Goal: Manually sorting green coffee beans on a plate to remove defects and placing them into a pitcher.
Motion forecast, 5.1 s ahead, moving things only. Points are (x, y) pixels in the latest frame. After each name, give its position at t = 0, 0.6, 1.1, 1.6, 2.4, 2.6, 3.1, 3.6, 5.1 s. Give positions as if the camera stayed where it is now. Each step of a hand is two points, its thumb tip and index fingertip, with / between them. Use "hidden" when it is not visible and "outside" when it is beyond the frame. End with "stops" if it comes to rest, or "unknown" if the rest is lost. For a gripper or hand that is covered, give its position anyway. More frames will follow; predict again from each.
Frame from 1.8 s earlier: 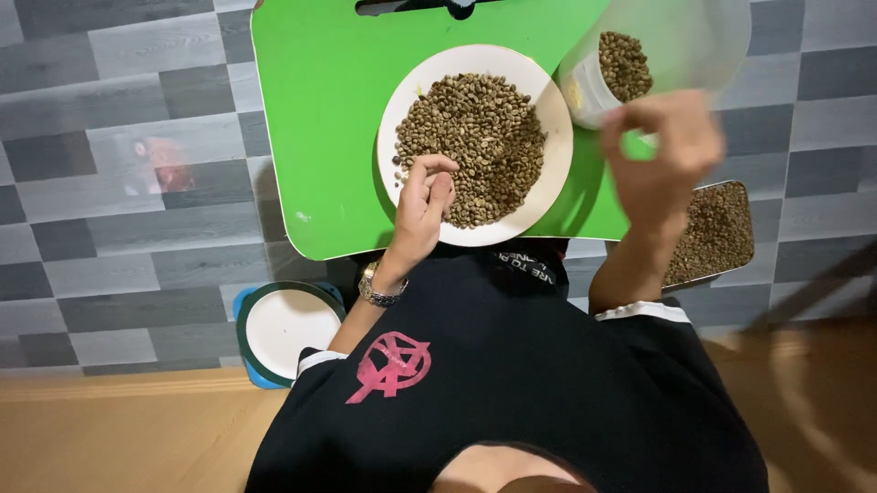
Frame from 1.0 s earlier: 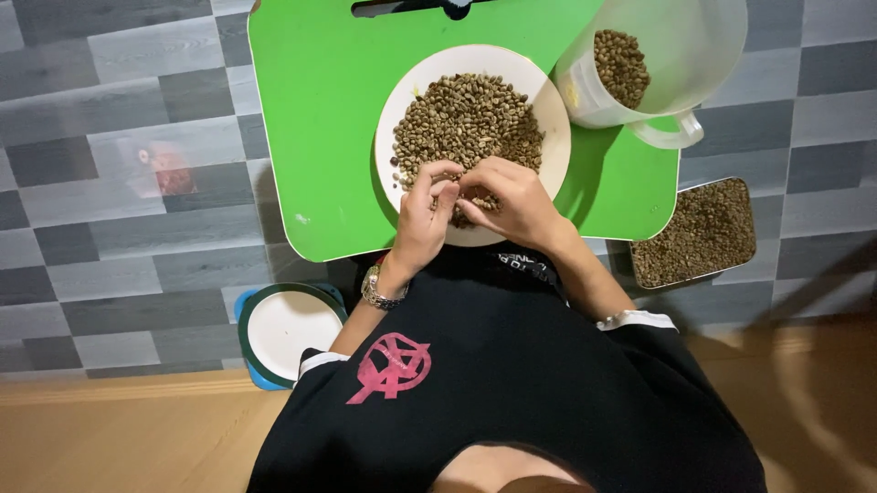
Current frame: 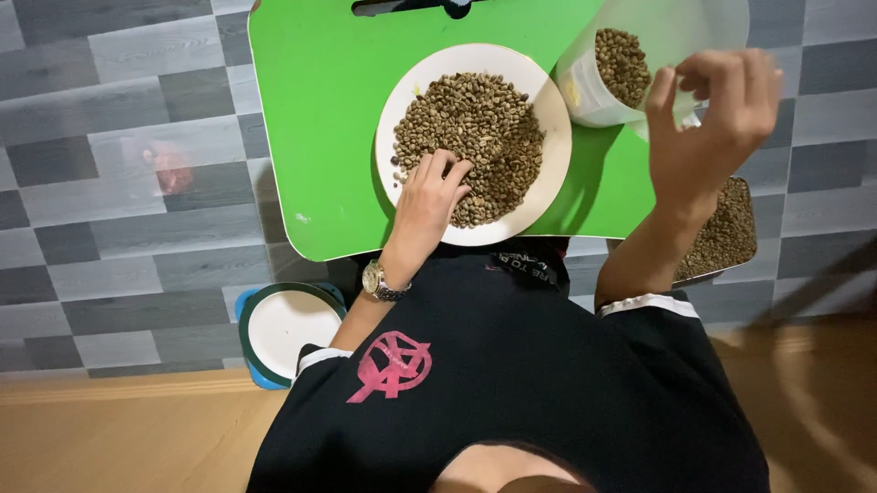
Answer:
green coffee bean: hidden hidden hidden hidden (468, 163) (468, 167) (465, 163) (577, 112) hidden
left hand: (466, 187)/(467, 162) (462, 182)/(465, 170) (468, 175)/(466, 168) (465, 169)/(468, 161) (465, 170)/(470, 165) (470, 173)/(468, 167) (459, 166)/(467, 159) (464, 170)/(469, 165) (465, 173)/(471, 177)
right hand: (672, 63)/(680, 68) (683, 71)/(686, 77) (513, 155)/(520, 155) (473, 185)/(474, 134) (472, 166)/(477, 162) (470, 169)/(475, 165) (475, 164)/(467, 163) (583, 106)/(577, 109) (477, 178)/(477, 175)

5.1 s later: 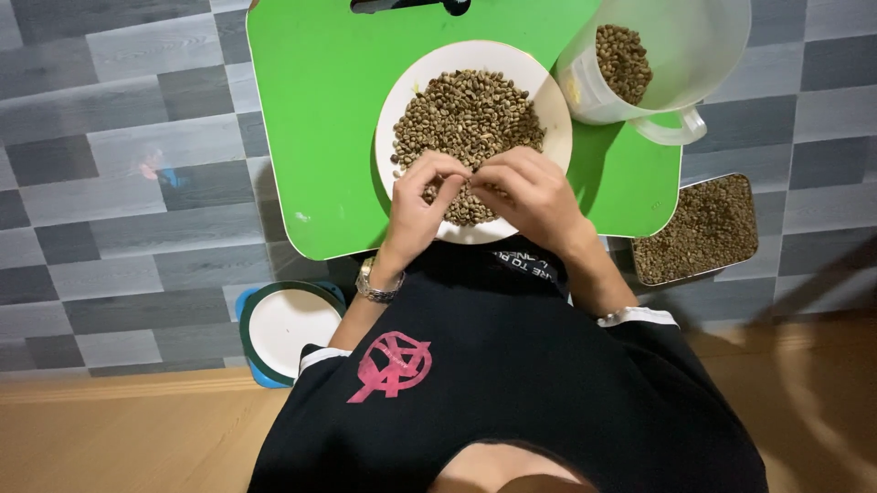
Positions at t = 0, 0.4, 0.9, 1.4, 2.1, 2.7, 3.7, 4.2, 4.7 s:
green coffee bean: (469, 178) (575, 126) (668, 67) hidden hidden hidden hidden hidden hidden
green coffee bean: hidden hidden hidden (470, 174) (465, 179) (568, 133) hidden hidden hidden
left hand: (463, 175)/(469, 178) (467, 170)/(462, 155) (459, 169)/(460, 161) (470, 173)/(468, 173) (465, 183)/(460, 174) (457, 186)/(453, 181) (459, 179)/(457, 180) (462, 185)/(462, 181) (465, 190)/(446, 182)
right hand: (475, 180)/(476, 176) (580, 111)/(583, 120) (663, 62)/(665, 75) (503, 155)/(503, 150) (474, 174)/(474, 174) (570, 121)/(571, 126) (504, 162)/(505, 163) (465, 186)/(459, 180) (470, 183)/(464, 184)

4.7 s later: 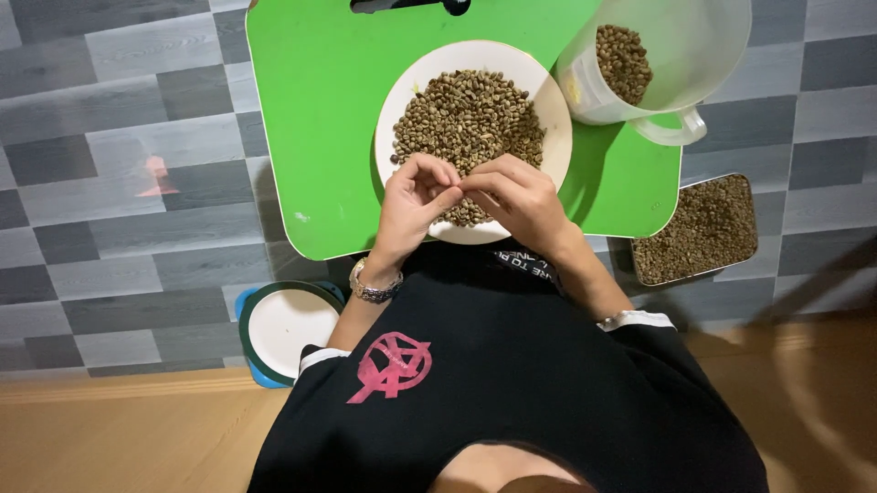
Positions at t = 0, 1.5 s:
left hand: (465, 190)/(447, 181) (453, 183)/(429, 187)

